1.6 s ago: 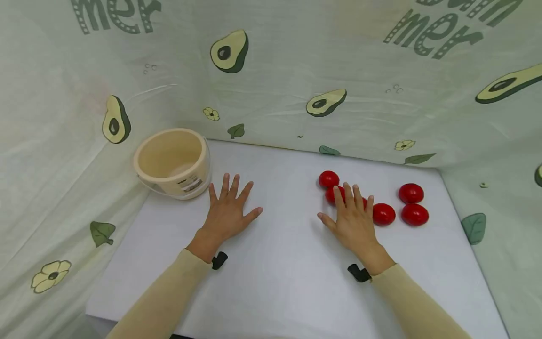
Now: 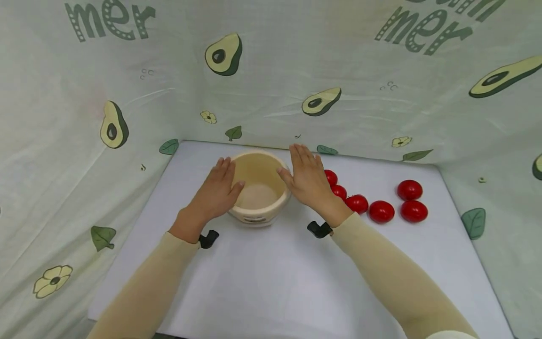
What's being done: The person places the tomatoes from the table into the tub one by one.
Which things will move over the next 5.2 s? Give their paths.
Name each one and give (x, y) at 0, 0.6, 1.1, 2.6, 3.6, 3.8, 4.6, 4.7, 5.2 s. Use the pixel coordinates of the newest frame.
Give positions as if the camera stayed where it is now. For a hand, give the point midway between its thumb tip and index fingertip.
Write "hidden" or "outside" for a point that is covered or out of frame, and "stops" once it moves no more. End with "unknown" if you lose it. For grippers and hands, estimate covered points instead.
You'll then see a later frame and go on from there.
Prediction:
cream plastic tub: (257, 187) (284, 199) stops
red tomato: (381, 212) (381, 212) (381, 212) (385, 190) (283, 191) (282, 191) (281, 194) (280, 194) (274, 216)
left hand: (235, 172) (264, 178) (261, 179) unknown
right hand: (286, 157) (307, 182) (320, 181) (394, 194) (286, 193) (286, 193) (283, 196) (282, 196) (291, 183)

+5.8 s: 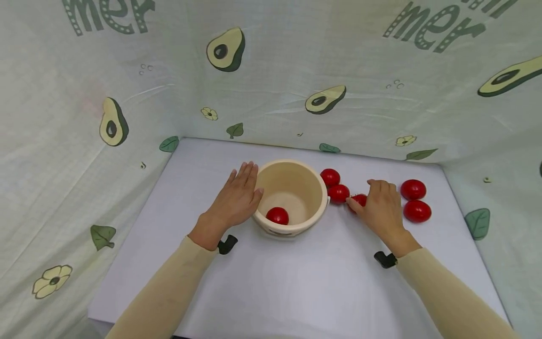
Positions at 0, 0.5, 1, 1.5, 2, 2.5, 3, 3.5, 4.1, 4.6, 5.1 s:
red tomato: (359, 202) (361, 203) (370, 198) (366, 181) (296, 175) (284, 188) (286, 195) (298, 210) stops
red tomato: (339, 194) (339, 194) (339, 194) (339, 194) (339, 194) (339, 194) (339, 194) (339, 194) (339, 194) (350, 191) (353, 173)
right hand: (363, 192) (368, 208) (378, 201) (372, 182) (301, 175) (285, 190) (285, 187) (344, 166) (346, 198) (357, 195) (360, 174)

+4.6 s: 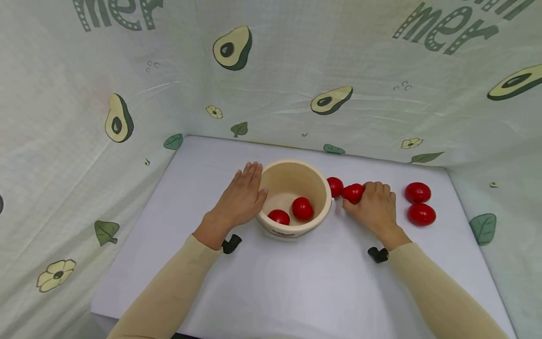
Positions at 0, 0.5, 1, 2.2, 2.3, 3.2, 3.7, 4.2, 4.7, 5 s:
red tomato: (354, 193) (358, 175) (294, 186) (285, 197) stops
red tomato: (335, 186) (335, 186) hidden hidden hidden (334, 186) (344, 182) (350, 173) (316, 165) (295, 179)
right hand: (361, 197) (365, 176) (300, 185) (306, 175) (318, 167) (339, 188) (351, 184) (357, 174) (323, 166) (301, 180)

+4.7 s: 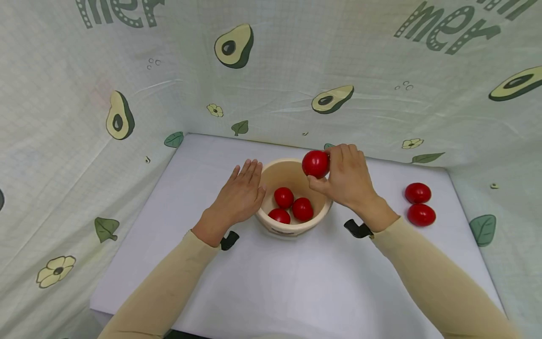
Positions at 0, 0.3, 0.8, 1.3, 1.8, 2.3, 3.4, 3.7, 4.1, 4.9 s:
red tomato: (316, 164) (295, 178) (282, 193) (272, 201) stops
red tomato: (422, 215) (422, 215) (422, 215) (422, 215) (422, 215) (422, 215) (411, 208) (390, 189) (343, 169) (302, 180)
right hand: (323, 165) (301, 179) (286, 190) (292, 183) (358, 167) (424, 203) (422, 216) (400, 191) (351, 168) (307, 180)

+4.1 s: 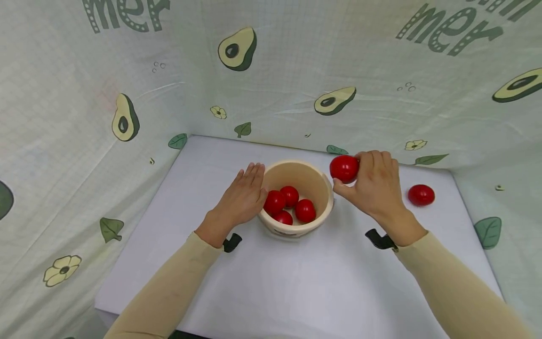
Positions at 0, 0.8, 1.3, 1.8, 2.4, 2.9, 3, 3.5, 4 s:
red tomato: (345, 169) (304, 181) (301, 192) stops
red tomato: (421, 195) (421, 195) (421, 195) (421, 195) (421, 195) (420, 193) (420, 193) (402, 183) (348, 166)
right hand: (353, 169) (310, 181) (309, 181) (337, 165) (426, 188) (434, 200) (434, 200) (414, 188) (357, 167)

